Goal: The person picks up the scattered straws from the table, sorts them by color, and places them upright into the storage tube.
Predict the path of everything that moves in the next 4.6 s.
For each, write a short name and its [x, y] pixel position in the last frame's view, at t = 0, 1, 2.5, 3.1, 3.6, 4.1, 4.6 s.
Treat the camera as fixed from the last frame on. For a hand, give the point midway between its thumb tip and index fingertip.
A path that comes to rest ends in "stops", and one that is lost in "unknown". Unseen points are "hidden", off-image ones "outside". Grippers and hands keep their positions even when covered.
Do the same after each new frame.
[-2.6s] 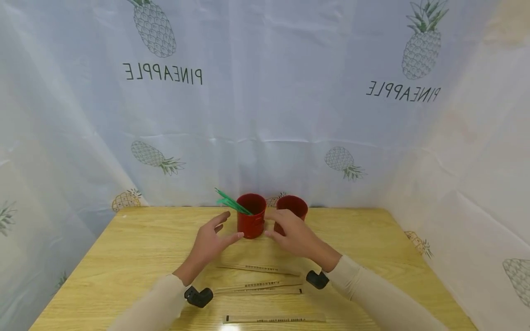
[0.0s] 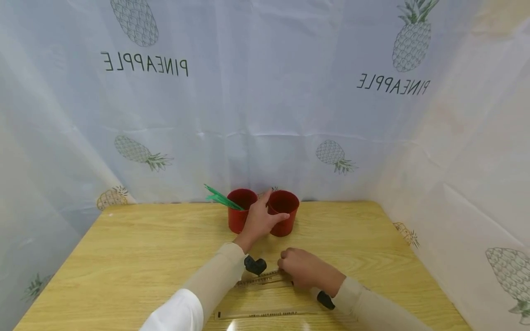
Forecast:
brown paper-wrapped straw: [275, 270] [304, 237] [282, 173] [264, 193] [270, 204] stops
right hand: [288, 278] [316, 244] [285, 193] [280, 209] [288, 217] [268, 269] [267, 282]

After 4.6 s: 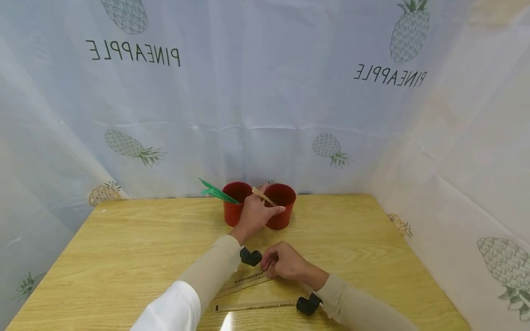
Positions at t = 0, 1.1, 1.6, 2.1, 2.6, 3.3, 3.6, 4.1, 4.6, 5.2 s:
brown paper-wrapped straw: [250, 279] [286, 260] [285, 223] [282, 180] [273, 171] [264, 185] [264, 191] [269, 199] stops
right hand: [264, 277] [299, 268] [298, 241] [289, 205] [279, 190] [274, 201] [276, 204] [277, 201] [277, 217] [270, 271]

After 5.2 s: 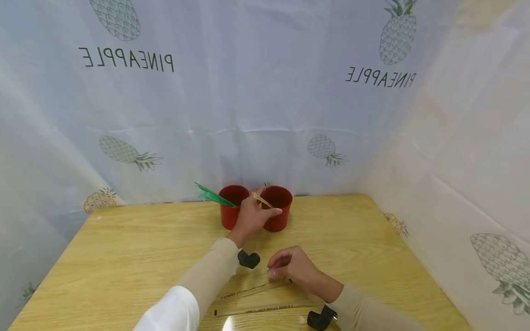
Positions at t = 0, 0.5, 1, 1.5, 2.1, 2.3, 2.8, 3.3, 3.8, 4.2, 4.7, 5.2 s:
brown paper-wrapped straw: [251, 291] [250, 290] [251, 296] [261, 286] [282, 247] [283, 236] [280, 212] [279, 189] [275, 170] [267, 179] [262, 193] [265, 199]
right hand: [267, 273] [263, 287] [265, 293] [282, 289] [295, 264] [295, 254] [289, 229] [285, 210] [277, 191] [269, 194] [269, 204] [270, 198]

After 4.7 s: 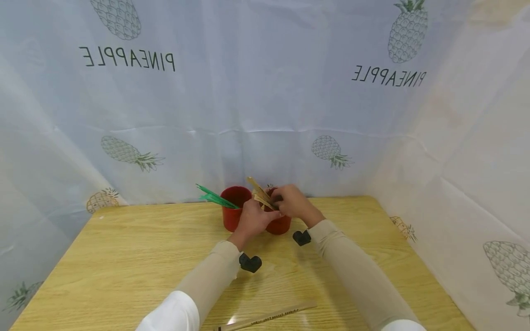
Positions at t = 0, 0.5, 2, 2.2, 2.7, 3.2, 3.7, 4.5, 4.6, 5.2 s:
brown paper-wrapped straw: [267, 317] [267, 317] [267, 317] [267, 317] [267, 319] [272, 321] [275, 311] [277, 249] [277, 244] [283, 189]
right hand: [272, 206] [273, 199] [280, 275] [280, 287] [283, 307] [286, 319] [293, 315] [291, 267] [290, 261] [286, 216]

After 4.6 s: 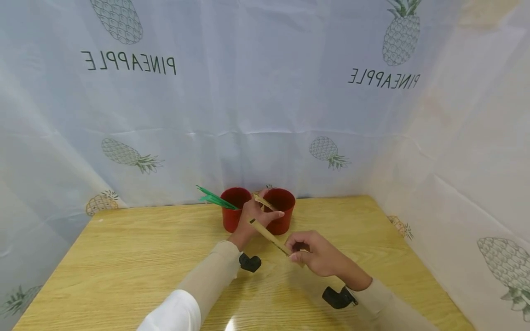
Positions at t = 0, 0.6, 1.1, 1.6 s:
brown paper-wrapped straw: [277, 243] [282, 189] [276, 179] [267, 192]
right hand: [290, 260] [285, 216] [277, 195] [271, 202]

